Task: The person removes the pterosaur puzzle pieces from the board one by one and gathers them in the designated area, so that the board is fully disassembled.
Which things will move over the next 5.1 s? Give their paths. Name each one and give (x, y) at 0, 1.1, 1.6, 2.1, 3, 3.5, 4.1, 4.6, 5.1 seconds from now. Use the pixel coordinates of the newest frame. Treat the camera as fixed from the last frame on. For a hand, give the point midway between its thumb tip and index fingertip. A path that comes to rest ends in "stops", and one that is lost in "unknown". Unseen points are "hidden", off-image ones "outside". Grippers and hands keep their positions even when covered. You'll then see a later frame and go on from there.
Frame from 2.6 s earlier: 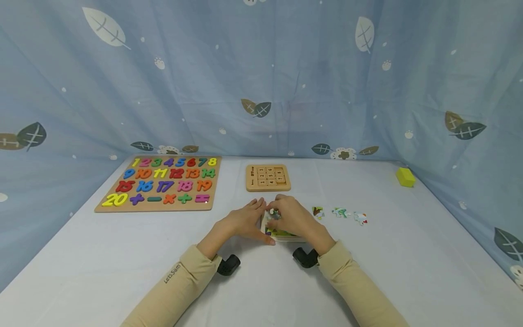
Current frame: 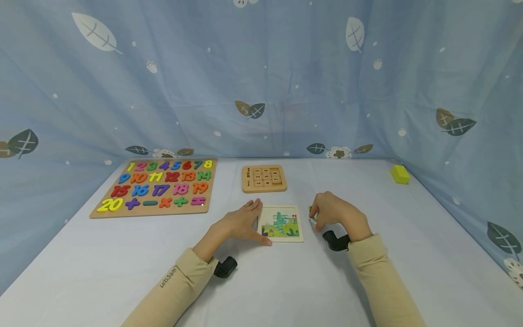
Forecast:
right hand: (313, 227) (314, 227) (289, 215) (276, 220) (274, 225) stops

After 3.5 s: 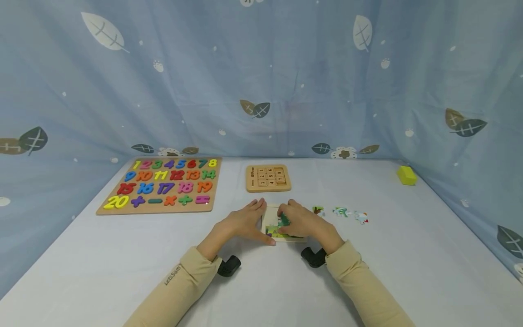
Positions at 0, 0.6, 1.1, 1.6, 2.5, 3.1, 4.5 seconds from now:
teal and white jigsaw piece: (284, 219) (283, 218) (283, 218) (282, 217) (296, 212) (316, 212) (342, 225)
right hand: (277, 226) (277, 225) (276, 225) (276, 224) (291, 217) (311, 217) (341, 230)

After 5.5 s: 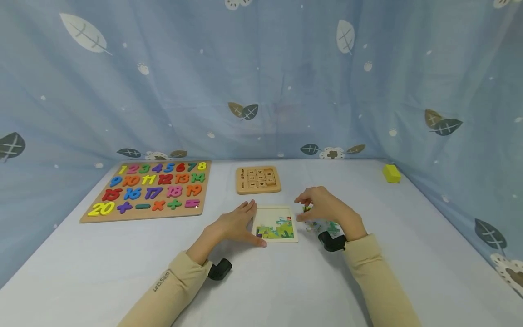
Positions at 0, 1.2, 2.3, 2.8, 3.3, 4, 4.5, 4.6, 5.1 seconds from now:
jigsaw piece with red and teal marks: (286, 221) (283, 218) (285, 218) (284, 220) (286, 217) (292, 214) (305, 215) (310, 214) (331, 216)
right hand: (295, 213) (280, 225) (281, 225) (281, 228) (282, 222) (287, 220) (301, 221) (304, 222) (324, 226)

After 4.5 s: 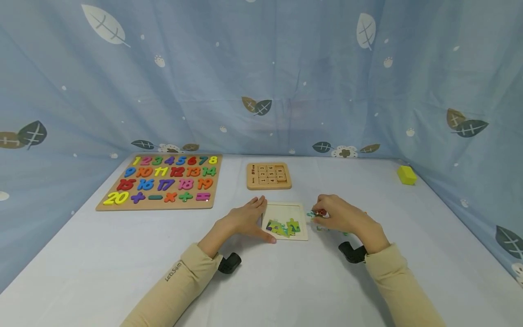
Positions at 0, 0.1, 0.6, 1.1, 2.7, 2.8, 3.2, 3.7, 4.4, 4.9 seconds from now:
jigsaw piece with red and teal marks: (316, 213) (321, 213) (343, 217) (362, 225) (362, 227) stops
right hand: (311, 219) (314, 221) (335, 226) (355, 234) (353, 231) (352, 230) (343, 225) (328, 220) (298, 219) (276, 225)

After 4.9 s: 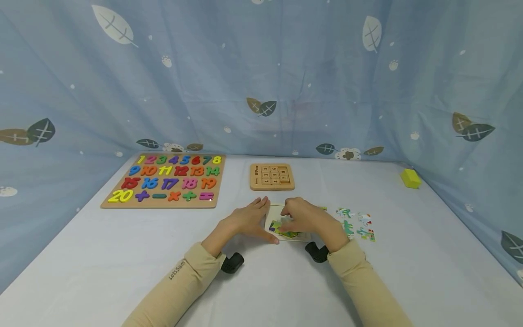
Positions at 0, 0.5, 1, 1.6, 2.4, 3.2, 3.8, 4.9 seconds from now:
green jigsaw piece with purple corner: (275, 226) (275, 224) (276, 224) (276, 223) (276, 222) (279, 221) (297, 227) (323, 239)
right hand: (279, 226) (277, 232) (273, 230) (272, 234) (271, 231) (275, 229) (294, 233) (322, 247)

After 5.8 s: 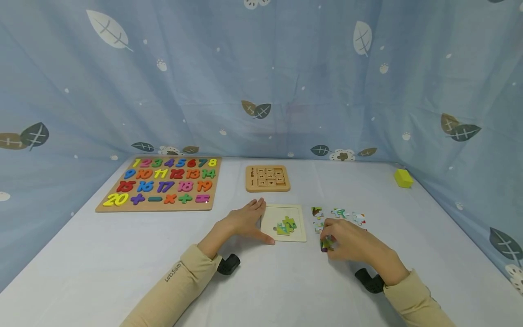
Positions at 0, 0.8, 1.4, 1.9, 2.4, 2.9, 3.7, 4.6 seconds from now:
green jigsaw piece with blue patch: (283, 229) (283, 229) (283, 229) (283, 229) (282, 228) (283, 227) (286, 226) (306, 230)
right hand: (325, 253) (323, 248) (310, 238) (291, 234) (283, 233) (281, 234) (285, 232) (306, 236)

